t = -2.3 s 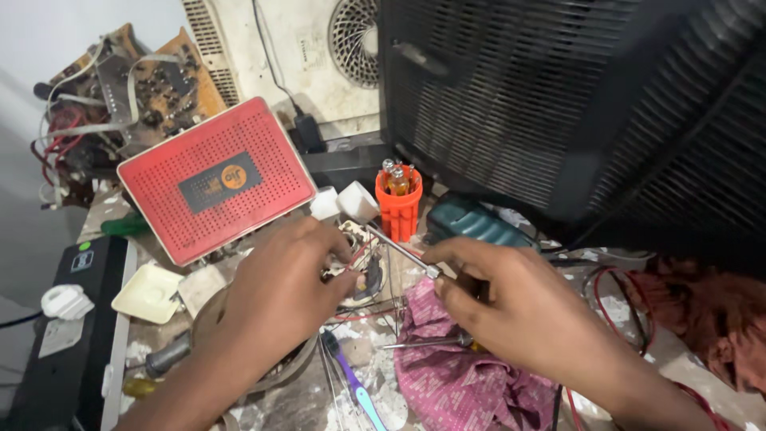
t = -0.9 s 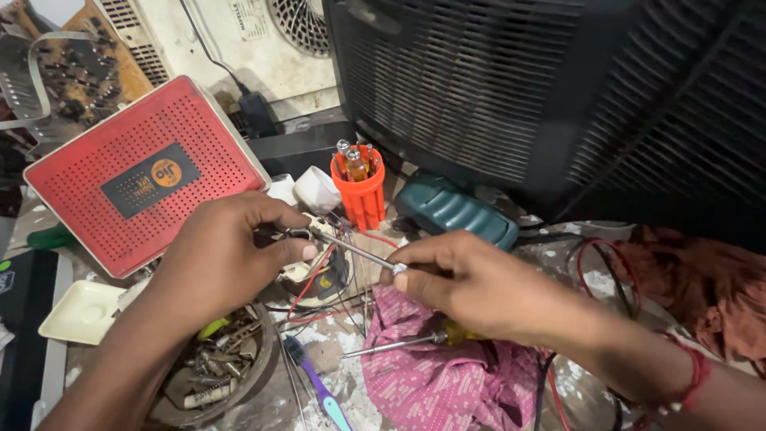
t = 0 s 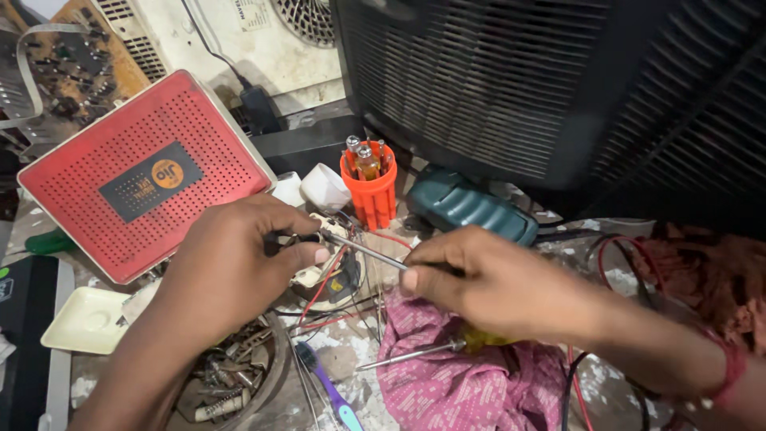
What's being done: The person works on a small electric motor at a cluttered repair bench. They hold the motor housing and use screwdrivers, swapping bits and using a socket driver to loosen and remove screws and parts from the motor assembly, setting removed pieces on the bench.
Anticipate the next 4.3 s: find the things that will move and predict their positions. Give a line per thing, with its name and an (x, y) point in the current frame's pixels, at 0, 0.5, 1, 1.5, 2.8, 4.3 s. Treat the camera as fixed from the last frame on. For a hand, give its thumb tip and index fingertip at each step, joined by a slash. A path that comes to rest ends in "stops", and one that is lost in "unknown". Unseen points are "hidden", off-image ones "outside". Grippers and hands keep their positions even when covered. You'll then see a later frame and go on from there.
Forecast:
long steel screwdriver bit with metal collar: (405, 269) (429, 258) (372, 192) (321, 191) (235, 121) (299, 221)
plain steel screwdriver bit: hidden hidden hidden hidden (373, 250) (439, 231)
left hand: (328, 255)/(315, 226) (330, 254)/(317, 224) (337, 162)/(353, 160) (303, 120)/(304, 153) (166, 79)/(184, 60) (293, 190)/(305, 216)
right hand: (403, 284)/(402, 298) (424, 281)/(423, 257) (380, 217)/(361, 217) (374, 135)/(369, 121) (282, 121)/(266, 218) (436, 186)/(411, 199)

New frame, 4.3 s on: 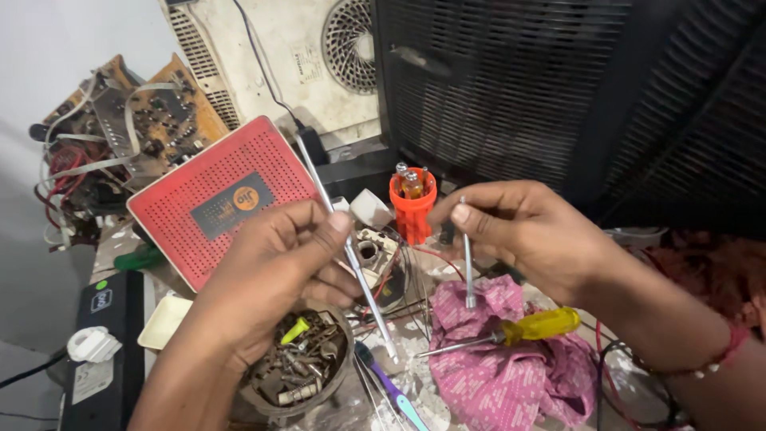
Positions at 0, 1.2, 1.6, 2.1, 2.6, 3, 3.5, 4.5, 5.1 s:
long steel screwdriver bit with metal collar: (348, 245) (355, 283) (357, 270) (360, 267) (365, 267) (376, 274) (387, 270) (349, 245) (336, 202)
plain steel screwdriver bit: (467, 254) (448, 308) (503, 270) (548, 204) (560, 177) (530, 244) (486, 240) (422, 362) (422, 362)
pink patterned cloth: (509, 357) (509, 357) (531, 352) (540, 286) (553, 295) (543, 310) (546, 321) (530, 274) (530, 274)
yellow-handled screwdriver: (512, 333) (506, 320) (503, 313) (602, 168) (590, 177) (580, 184) (523, 185) (462, 342) (462, 342)
left hand: (345, 218)/(352, 241) (360, 244)/(358, 267) (359, 232)/(361, 255) (361, 231)/(363, 253) (366, 236)/(369, 253) (379, 240)/(373, 261) (397, 236)/(404, 255) (353, 203)/(361, 232) (316, 184)/(341, 196)
right hand: (463, 213)/(440, 226) (476, 286)/(475, 294) (543, 306)/(524, 297) (591, 192)/(585, 201) (601, 159)/(602, 177) (566, 218)/(556, 218) (509, 218)/(500, 216) (445, 309)/(431, 290) (360, 220)/(349, 256)

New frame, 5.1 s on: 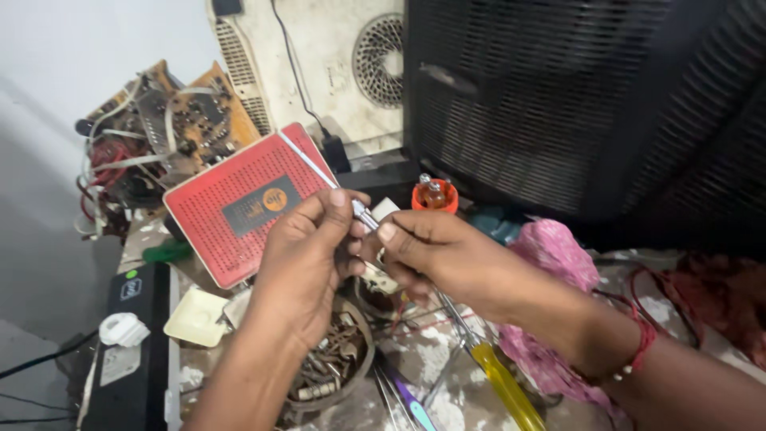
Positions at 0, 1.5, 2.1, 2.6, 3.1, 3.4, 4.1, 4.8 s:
long steel screwdriver bit with metal collar: (360, 211) (359, 228) (363, 215) (358, 224) (375, 236) (377, 202) (351, 193) (368, 240)
left hand: (343, 192)/(365, 205) (361, 227)/(374, 223) (365, 219)/(382, 209) (362, 236)/(364, 220) (351, 243)/(353, 231) (364, 205)/(289, 164) (352, 202)/(369, 208) (339, 237)/(350, 224)
right hand: (382, 229)/(369, 264) (384, 230)/(379, 276) (375, 226)/(371, 261) (398, 229)/(368, 199) (392, 243)/(402, 247) (383, 208)/(387, 239) (373, 231)/(376, 190) (405, 242)/(396, 245)

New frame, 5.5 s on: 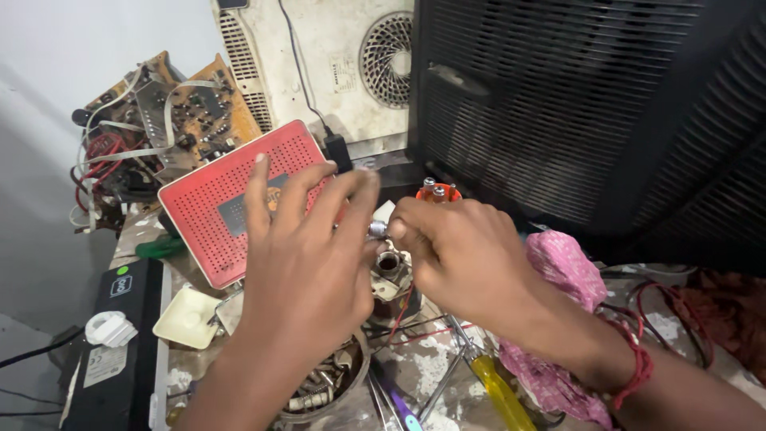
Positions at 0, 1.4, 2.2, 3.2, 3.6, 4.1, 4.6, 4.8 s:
long steel screwdriver bit with metal collar: (378, 229) (373, 212) (375, 209) (372, 208) (376, 210) (392, 214) (389, 221) (385, 224)
left hand: (360, 247)/(370, 199) (371, 218)/(387, 202) (361, 210)/(390, 195) (368, 214)/(374, 197) (372, 218)/(384, 198) (392, 232)/(398, 218) (381, 235)/(391, 230) (379, 222)/(393, 224)
right hand: (401, 226)/(403, 228) (394, 216)/(356, 208) (400, 213)/(362, 213) (398, 213)/(384, 224) (393, 216)/(382, 239) (387, 209)/(403, 207) (412, 197)/(405, 192) (415, 194)/(403, 190)

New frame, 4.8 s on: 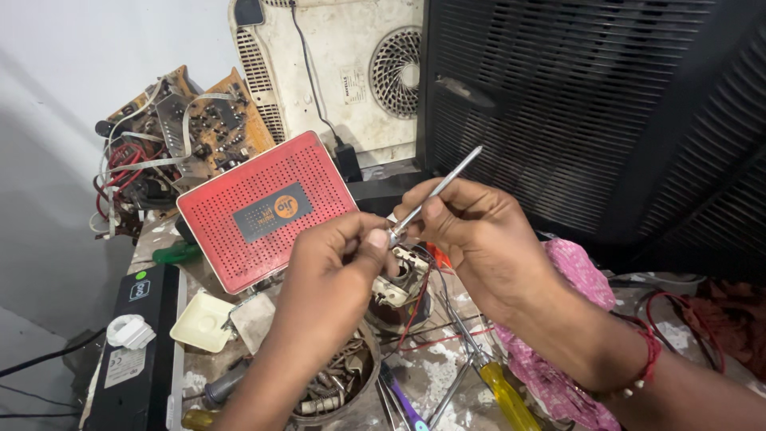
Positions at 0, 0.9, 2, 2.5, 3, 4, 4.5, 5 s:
left hand: (389, 230)/(402, 232) (410, 240)/(399, 238) (383, 230)/(390, 247) (374, 228)/(396, 265) (376, 226)/(394, 254) (384, 242)/(373, 224) (374, 249)/(373, 226) (382, 245)/(370, 230)
right hand: (424, 204)/(412, 199) (433, 195)/(422, 190) (434, 187)/(410, 163) (431, 202)/(420, 175) (444, 183)/(434, 156) (417, 200)/(423, 201) (413, 206)/(419, 211) (417, 204)/(426, 212)

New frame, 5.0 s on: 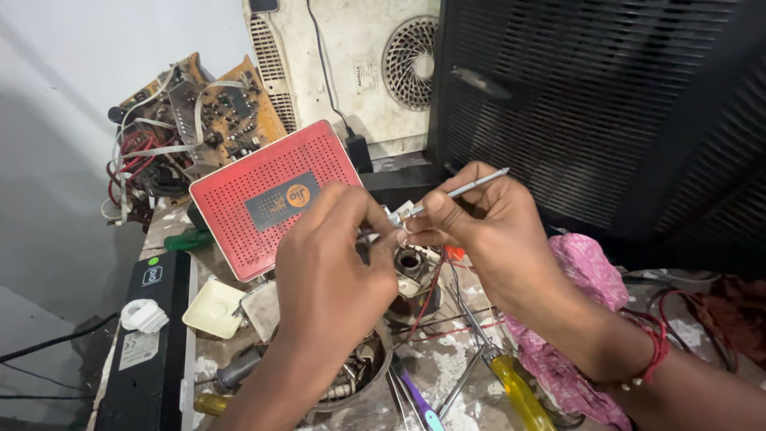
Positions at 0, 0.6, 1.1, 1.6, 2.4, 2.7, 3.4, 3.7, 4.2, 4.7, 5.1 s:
left hand: (393, 236)/(382, 220) (397, 241)/(381, 207) (388, 237)/(381, 213) (394, 242)/(377, 195) (398, 237)/(385, 216) (401, 238)/(393, 214) (401, 236)/(391, 207) (401, 242)/(385, 210) (404, 235)/(393, 207) (405, 234)/(397, 212) (406, 232)/(404, 208)

